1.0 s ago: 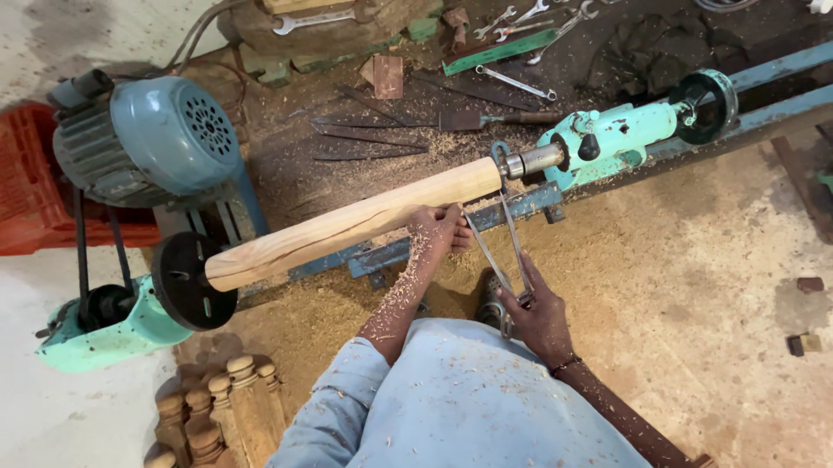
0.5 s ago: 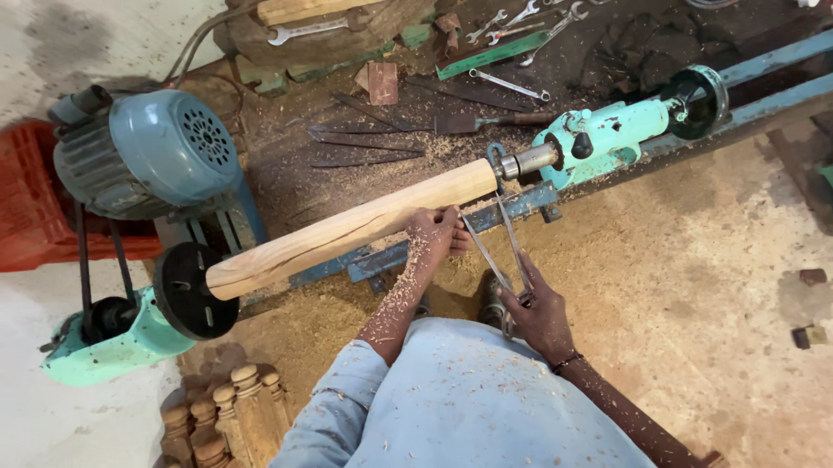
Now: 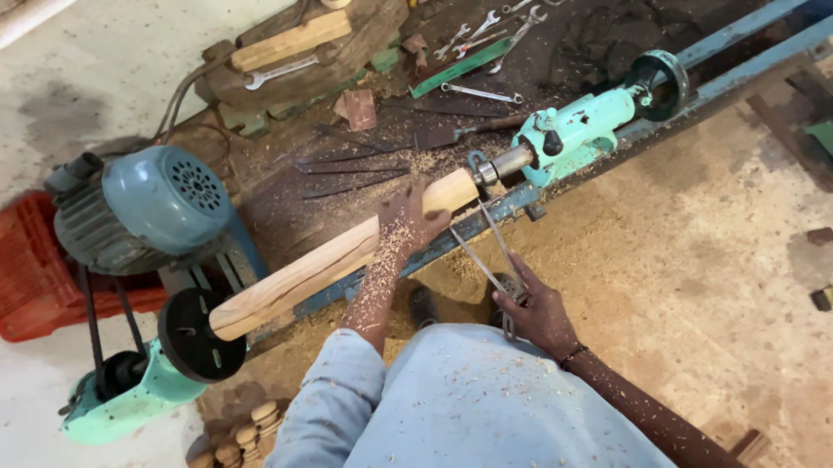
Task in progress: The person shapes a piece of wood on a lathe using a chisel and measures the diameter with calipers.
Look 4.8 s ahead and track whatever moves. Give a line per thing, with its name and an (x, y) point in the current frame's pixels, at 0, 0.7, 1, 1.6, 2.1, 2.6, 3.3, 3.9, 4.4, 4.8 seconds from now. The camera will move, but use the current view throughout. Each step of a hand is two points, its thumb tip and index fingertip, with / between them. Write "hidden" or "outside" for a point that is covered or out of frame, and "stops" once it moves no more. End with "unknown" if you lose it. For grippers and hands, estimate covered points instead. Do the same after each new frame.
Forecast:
metal divider calipers: (497, 264) (493, 264) (493, 263) (493, 264) (493, 263) (505, 255) (486, 265) (487, 266) (488, 258) (488, 239)
left hand: (445, 214)/(422, 177) (439, 218)/(421, 177) (436, 219)/(423, 178) (438, 221)/(426, 180) (437, 222)/(424, 179) (452, 219)/(426, 188) (480, 236)/(483, 242) (479, 231)/(472, 245) (487, 222)/(477, 238) (479, 210)/(481, 219)
right hand: (495, 296)/(512, 248) (492, 296)/(508, 247) (492, 295)/(510, 246) (494, 298)/(512, 250) (493, 296)/(510, 249) (502, 297)/(522, 273) (492, 301)/(512, 291) (489, 302)/(509, 294) (485, 293)/(514, 282) (485, 283)/(507, 275)

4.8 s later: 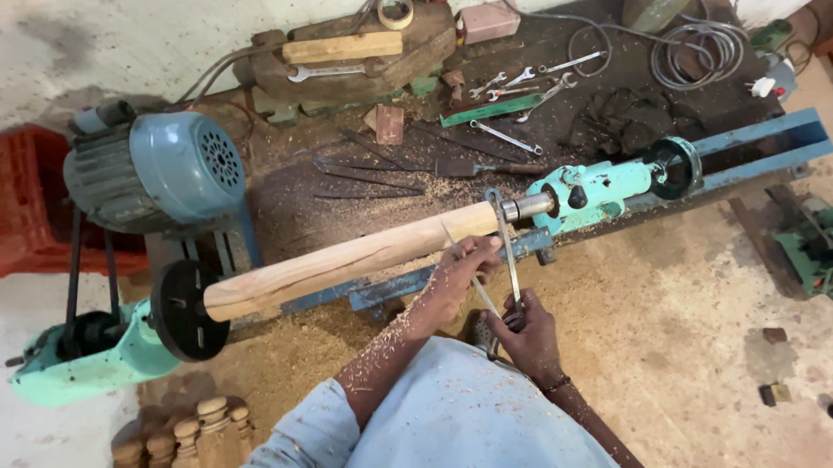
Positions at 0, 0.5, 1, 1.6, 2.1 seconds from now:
metal divider calipers: (495, 273) (539, 178) (636, 52) (728, 5) outside
left hand: (493, 245)/(492, 253) (556, 185)/(569, 186) (654, 53)/(656, 58) (732, 7)/(728, 20) outside
right hand: (484, 315)/(506, 311) (540, 217)/(558, 185) (650, 75)/(646, 67) outside outside

